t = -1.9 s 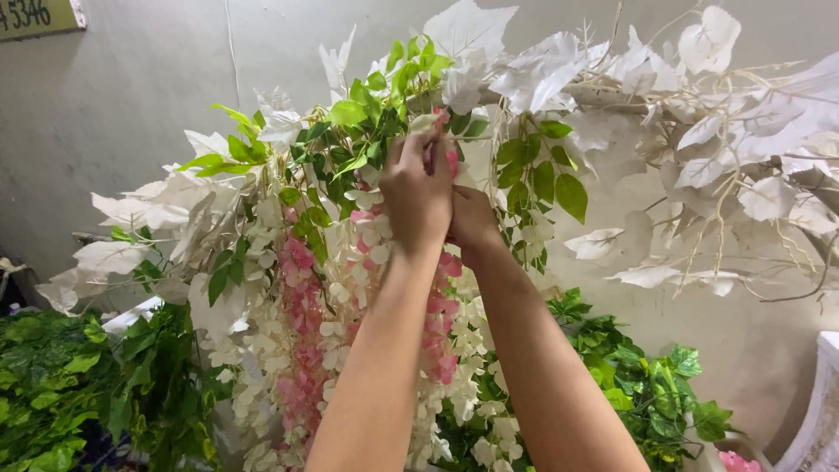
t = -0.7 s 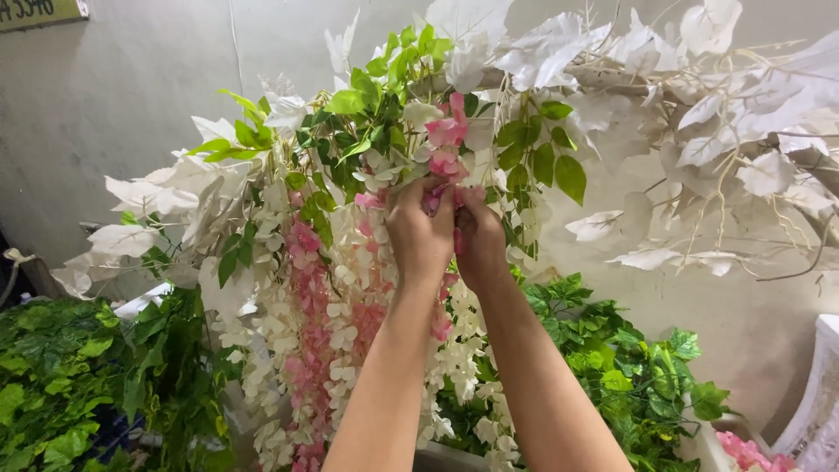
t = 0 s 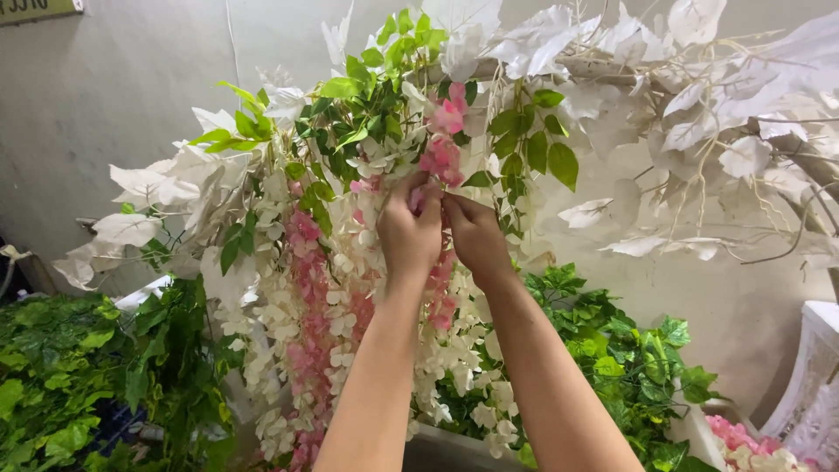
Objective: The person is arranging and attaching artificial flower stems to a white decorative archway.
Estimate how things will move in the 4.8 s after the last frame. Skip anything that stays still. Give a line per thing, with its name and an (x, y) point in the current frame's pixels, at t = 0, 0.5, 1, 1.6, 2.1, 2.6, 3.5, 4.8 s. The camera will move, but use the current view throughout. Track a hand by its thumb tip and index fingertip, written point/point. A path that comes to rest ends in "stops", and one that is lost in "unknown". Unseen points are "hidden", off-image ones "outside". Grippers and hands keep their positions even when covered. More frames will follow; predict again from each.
pink wisteria strand: (443, 203) (444, 202) (448, 208) (445, 209) (460, 218) stops
sparse white wisteria strand: (492, 361) (492, 361) (492, 361) (492, 361) (491, 352) (492, 347) (540, 355) (506, 357)
left hand: (436, 192)/(426, 178) (435, 224)/(432, 209) (445, 272)/(437, 265) (447, 339)/(442, 321) (477, 379)/(474, 358) (472, 358)/(450, 321) (483, 357)/(478, 368) (490, 383)/(476, 361)
right hand: (446, 200)/(439, 196) (448, 245)/(452, 226) (472, 284)/(472, 264) (517, 340)/(512, 322) (500, 392)/(494, 391) (492, 402)/(498, 374) (538, 367)/(533, 375) (526, 394)/(527, 364)

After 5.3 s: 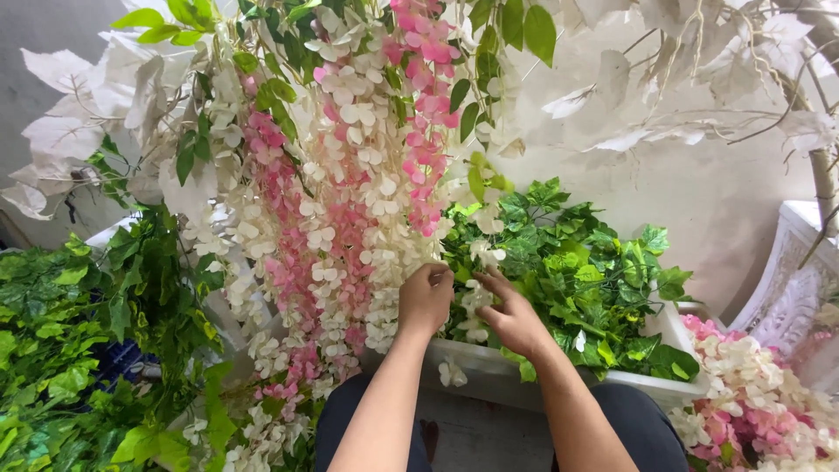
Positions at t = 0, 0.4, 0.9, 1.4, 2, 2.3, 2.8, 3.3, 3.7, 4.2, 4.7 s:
pink and white wisteria stem with green leaves: hidden hidden hidden hidden hidden hidden (280, 355) (278, 361) (279, 369) (280, 379) (292, 388)
sparse white wisteria strand: (480, 262) (464, 259) (430, 317) stops
left hand: (449, 272)/(449, 272) (447, 281)/(448, 280) (371, 275)/(372, 269) (267, 297)/(268, 291) (226, 341)/(231, 338) (245, 356)/(250, 354) (269, 370)/(271, 367) (277, 379)/(277, 377) (281, 379)/(280, 375) (297, 391)/(300, 386) (312, 399)/(317, 395)
right hand: (480, 310)/(473, 277) (463, 299)/(451, 293) (383, 283)/(374, 272) (271, 295)/(265, 292) (236, 334)/(239, 338) (254, 349)/(257, 353) (297, 365)/(300, 373) (299, 357)/(298, 361) (295, 364)/(297, 373) (287, 359)/(291, 370) (315, 374)/(321, 382)

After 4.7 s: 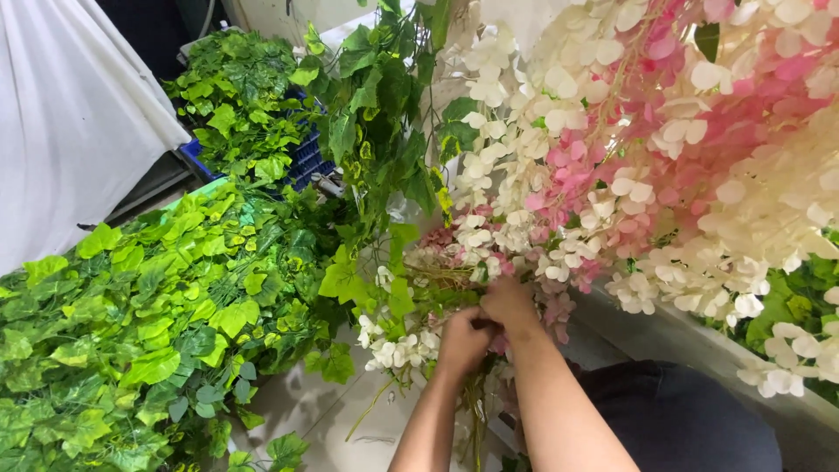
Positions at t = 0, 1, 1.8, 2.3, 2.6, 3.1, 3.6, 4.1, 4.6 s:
pink and white wisteria stem with green leaves: (472, 302) (468, 314) (471, 312) (481, 311) (498, 318) (541, 328) (625, 336) outside outside
left hand: (493, 325)/(498, 324) (479, 317)/(482, 322) (432, 287)/(400, 277) (423, 283)/(434, 278) (452, 276)/(434, 265) (531, 294)/(538, 269) (691, 337)/(729, 335) outside outside
right hand: (491, 291)/(494, 302) (447, 301)/(441, 285) (494, 304)/(497, 314) (492, 292)/(492, 287) (485, 308)/(477, 297) (540, 292)/(539, 294) (703, 335)/(687, 330) outside outside

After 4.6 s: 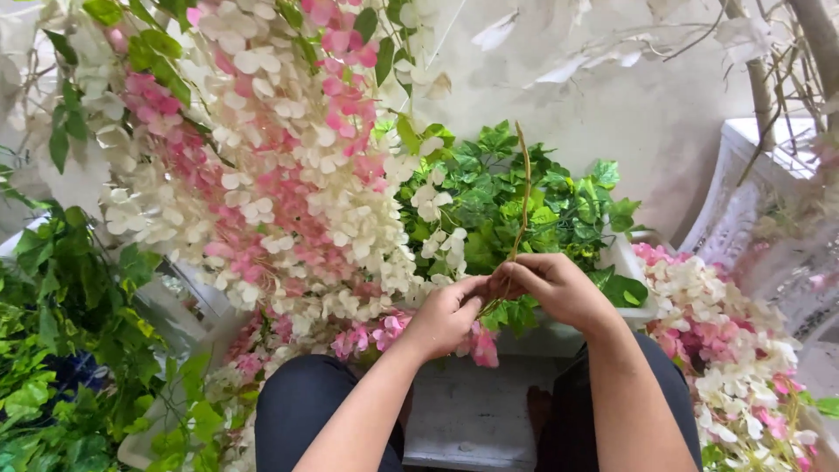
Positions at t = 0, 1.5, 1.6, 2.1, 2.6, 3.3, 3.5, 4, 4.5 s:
pink and white wisteria stem with green leaves: (452, 328) (525, 323) (532, 310) (533, 317) (538, 321) (515, 329) (517, 334) (509, 338) (528, 339)
sparse white wisteria strand: (437, 223) (437, 223) (437, 223) (437, 223) (437, 223) (437, 223) (437, 223) (437, 223) (482, 207)
left hand: (478, 301)/(497, 284) (494, 345)/(484, 347) (484, 346)/(475, 347) (482, 353)/(470, 334) (490, 339)/(483, 336) (481, 322)/(477, 316) (502, 324)/(492, 315) (491, 302)/(490, 308) (485, 276)/(480, 274)
right hand: (508, 265)/(495, 277) (558, 242)/(552, 276) (590, 228)/(573, 260) (570, 235)/(568, 266) (603, 227)/(593, 257) (513, 261)/(512, 255) (514, 252)/(512, 243) (525, 256)/(536, 239) (537, 265)/(525, 267)

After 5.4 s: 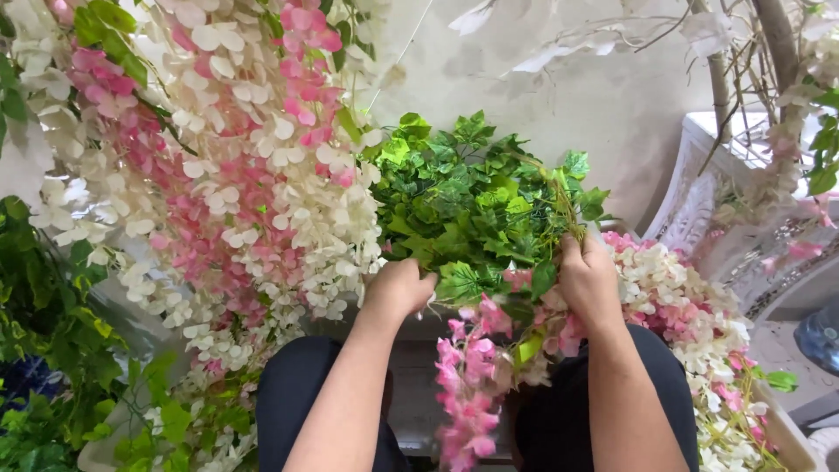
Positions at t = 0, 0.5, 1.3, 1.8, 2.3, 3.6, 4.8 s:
pink and white wisteria stem with green leaves: (518, 328) (546, 334) (475, 299) (477, 295) (477, 301) (504, 303) (477, 300)
sparse white wisteria strand: (380, 229) (359, 219) (370, 224) stops
left hand: (438, 278)/(421, 281) (403, 271)/(387, 271) (465, 269)/(466, 272) (457, 267)/(465, 269) (466, 278)/(470, 270) (445, 286)/(441, 280) (484, 284)/(468, 266)
right hand: (564, 240)/(559, 241) (570, 238)/(565, 241) (481, 280)/(486, 269) (493, 265)/(493, 262) (486, 281)/(489, 258) (550, 251)/(546, 246) (516, 267)/(499, 250)

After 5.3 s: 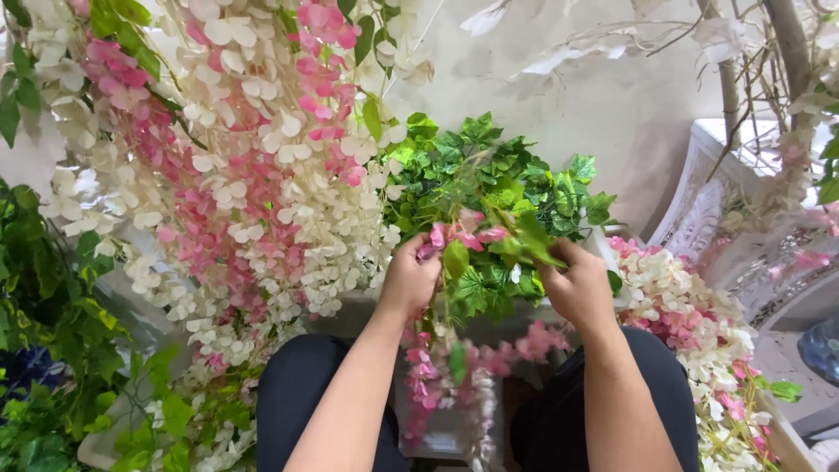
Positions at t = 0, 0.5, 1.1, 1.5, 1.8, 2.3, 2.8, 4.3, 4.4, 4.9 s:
pink and white wisteria stem with green leaves: (469, 288) (461, 283) (445, 285) (470, 307) (471, 310) (474, 312) (473, 309) (512, 339) (515, 337) (493, 331)
sparse white wisteria strand: (383, 220) (383, 220) (383, 220) (383, 220) (383, 220) (383, 220) (383, 220) (431, 230) (404, 231) (391, 220)
left hand: (439, 254)/(448, 244) (418, 242)/(422, 231) (427, 253)/(435, 242) (453, 272)/(460, 267) (463, 272)/(468, 262) (461, 267)/(463, 258) (467, 274)/(471, 260) (419, 232)/(427, 240) (401, 223)/(400, 226) (486, 270)/(487, 251)
right hand: (535, 255)/(540, 261) (539, 249)/(561, 265) (514, 262)/(529, 254) (502, 265)/(500, 271) (499, 276)/(506, 284) (497, 287)/(498, 270) (495, 301)/(486, 280) (516, 256)/(509, 272) (522, 250)/(515, 267) (499, 261)/(496, 283)

